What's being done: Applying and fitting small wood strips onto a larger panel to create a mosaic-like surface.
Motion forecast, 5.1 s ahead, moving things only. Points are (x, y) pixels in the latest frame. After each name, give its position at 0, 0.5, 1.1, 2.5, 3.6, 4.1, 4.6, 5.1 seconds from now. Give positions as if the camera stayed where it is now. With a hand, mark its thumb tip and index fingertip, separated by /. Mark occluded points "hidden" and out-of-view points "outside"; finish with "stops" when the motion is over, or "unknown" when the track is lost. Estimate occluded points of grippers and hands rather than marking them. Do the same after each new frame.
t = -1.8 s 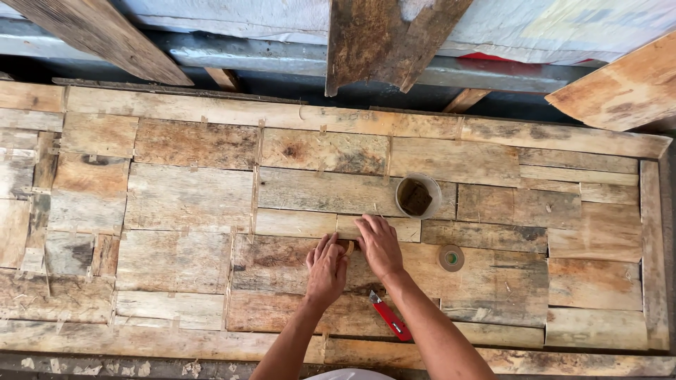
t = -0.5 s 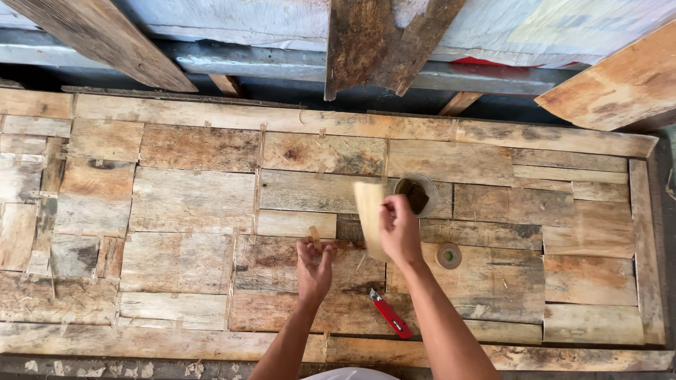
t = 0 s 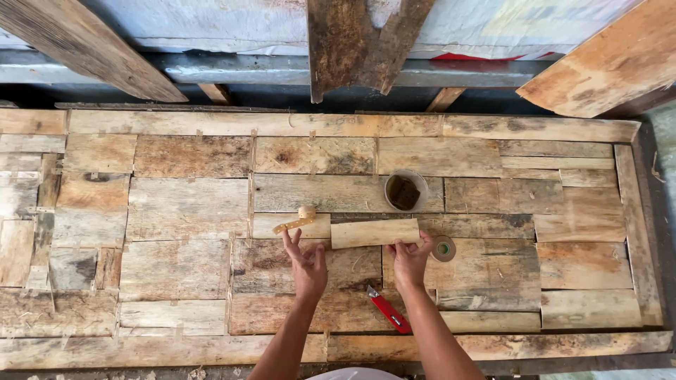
brown paper tape strip: (299, 218) (310, 214) (303, 214) (304, 213) (303, 210) (304, 208) (314, 215) (314, 214)
left hand: (318, 247)/(280, 231) (333, 245)/(307, 222) (333, 243)/(311, 220) (328, 243)/(312, 220) (321, 241)/(308, 219) (316, 242)/(306, 219) (319, 241)/(313, 220) (321, 243)/(316, 220)
right hand: (398, 239)/(416, 232) (398, 236)/(416, 231) (397, 238)/(413, 228) (358, 234)/(359, 219) (361, 238)/(360, 223) (361, 244)/(357, 231) (390, 237)/(410, 217) (391, 238)/(409, 219)

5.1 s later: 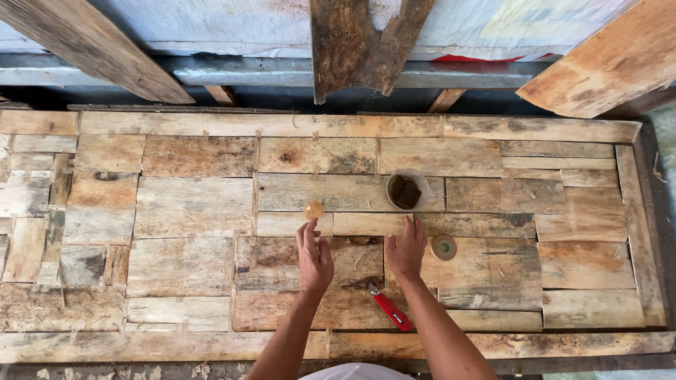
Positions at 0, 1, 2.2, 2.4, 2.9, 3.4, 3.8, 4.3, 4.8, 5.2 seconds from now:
brown paper tape strip: (314, 211) (364, 250) (412, 198) (411, 195) (408, 194) (401, 205) (393, 222) (388, 228) (385, 231) (381, 230)
left hand: (320, 239)/(315, 217) (356, 244)/(358, 239) (403, 207)/(401, 221) (403, 207)/(401, 220) (402, 204)/(401, 220) (395, 215)/(393, 230) (384, 236)/(380, 251) (374, 248)/(372, 264) (371, 252)/(370, 268) (367, 255)/(366, 271)
right hand: (390, 235)/(408, 216) (373, 253)/(374, 253) (417, 184)/(440, 180) (436, 183)/(435, 196) (396, 205)/(423, 197) (397, 201)/(421, 199) (399, 198)/(415, 202) (419, 185)/(422, 192) (402, 205)/(404, 208) (394, 201)/(399, 206)

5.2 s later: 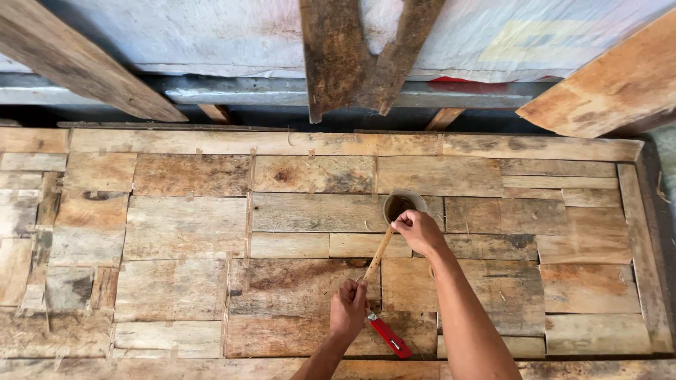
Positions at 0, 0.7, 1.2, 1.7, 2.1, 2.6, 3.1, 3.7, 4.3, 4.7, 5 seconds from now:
brown paper tape strip: (378, 254) (334, 265) (332, 265) (331, 265) (331, 264) (332, 264) (331, 272) (330, 278) stops
left hand: (364, 281)/(362, 298) (332, 296)/(338, 307) (330, 295)/(335, 303) (328, 294)/(334, 303) (328, 294)/(334, 303) (330, 293)/(335, 305) (325, 307)/(328, 310) (323, 253)/(317, 229) stops
right hand: (393, 224)/(398, 229) (333, 230)/(339, 230) (331, 230)/(337, 229) (330, 229)/(337, 230) (330, 230)/(338, 229) (332, 230)/(338, 230) (330, 228)/(337, 226) (330, 225)/(338, 224) (338, 216)/(344, 214) (331, 227)/(345, 223) (332, 230)/(346, 226)

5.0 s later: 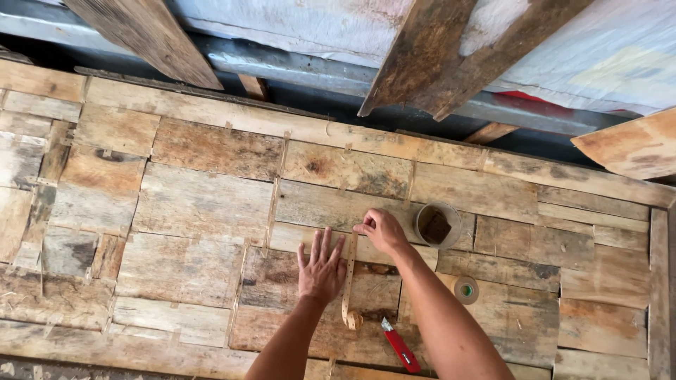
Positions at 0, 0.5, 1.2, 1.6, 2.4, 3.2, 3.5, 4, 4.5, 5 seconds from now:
left hand: (341, 258)/(341, 231) (341, 258)/(341, 232) (340, 256)/(341, 230) (341, 256)/(341, 230) (341, 256)/(341, 231) (341, 254)/(340, 229) (340, 251)/(339, 228) (340, 254)/(339, 227) (340, 254)/(340, 230) (350, 291)/(340, 306)
right hand: (354, 229)/(368, 227) (352, 233)/(368, 225) (357, 232)/(371, 240) (349, 234)/(370, 243) (348, 242)/(370, 242) (347, 252)/(368, 240) (347, 254)/(365, 237) (344, 257)/(363, 234) (343, 264)/(362, 234) (342, 266)/(362, 237)

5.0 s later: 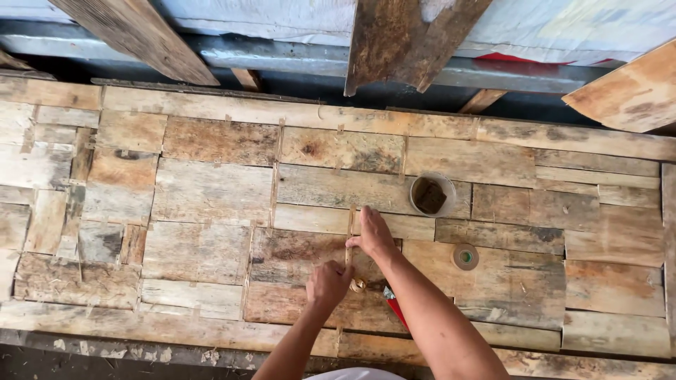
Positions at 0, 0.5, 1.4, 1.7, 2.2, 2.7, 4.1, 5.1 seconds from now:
brown paper tape strip: (350, 265) (349, 267) (358, 269) (371, 279) (326, 245) (331, 238) (337, 236) (321, 246)
left hand: (353, 267)/(344, 281) (352, 268)/(354, 282) (365, 268)/(359, 278) (374, 275)/(375, 281) (314, 226)/(324, 236) (319, 229)/(328, 236) (328, 233)/(332, 240) (312, 245)/(314, 245)
right hand: (346, 246)/(364, 217) (345, 245)/(362, 222) (345, 250)/(365, 214) (346, 251)/(365, 213) (345, 229)/(363, 220) (352, 232)/(361, 220) (344, 207)/(369, 219) (352, 218)/(355, 220)

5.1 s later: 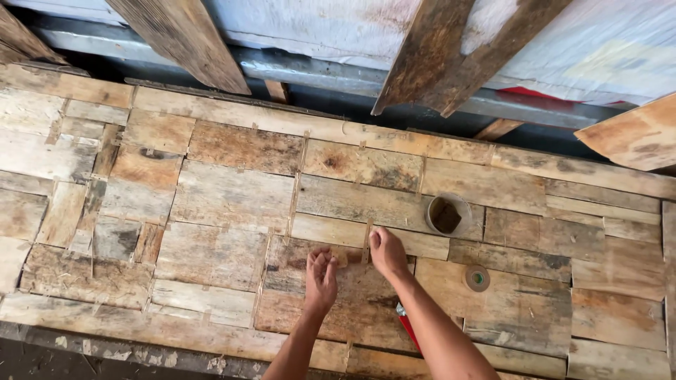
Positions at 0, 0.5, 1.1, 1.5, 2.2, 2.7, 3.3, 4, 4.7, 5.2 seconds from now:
brown paper tape strip: (340, 258) (362, 277) (407, 277) (440, 245) (446, 225) (445, 227) (441, 242) (363, 264) (330, 266) (328, 248)
left hand: (332, 256)/(333, 256) (357, 289)/(357, 291) (400, 287)/(393, 292) (435, 248)/(428, 258) (445, 229)/(438, 240) (447, 229)/(436, 243) (444, 241)/(435, 252) (359, 275)/(360, 282) (323, 274)/(324, 281) (320, 257)/(322, 266)
right hand: (371, 233)/(373, 234) (368, 274)/(368, 266) (420, 271)/(421, 268) (456, 235)/(458, 231) (455, 217)/(475, 214) (442, 224)/(467, 221) (456, 216)/(454, 228) (377, 247)/(369, 247) (342, 247)/(337, 249) (343, 231)/(341, 231)

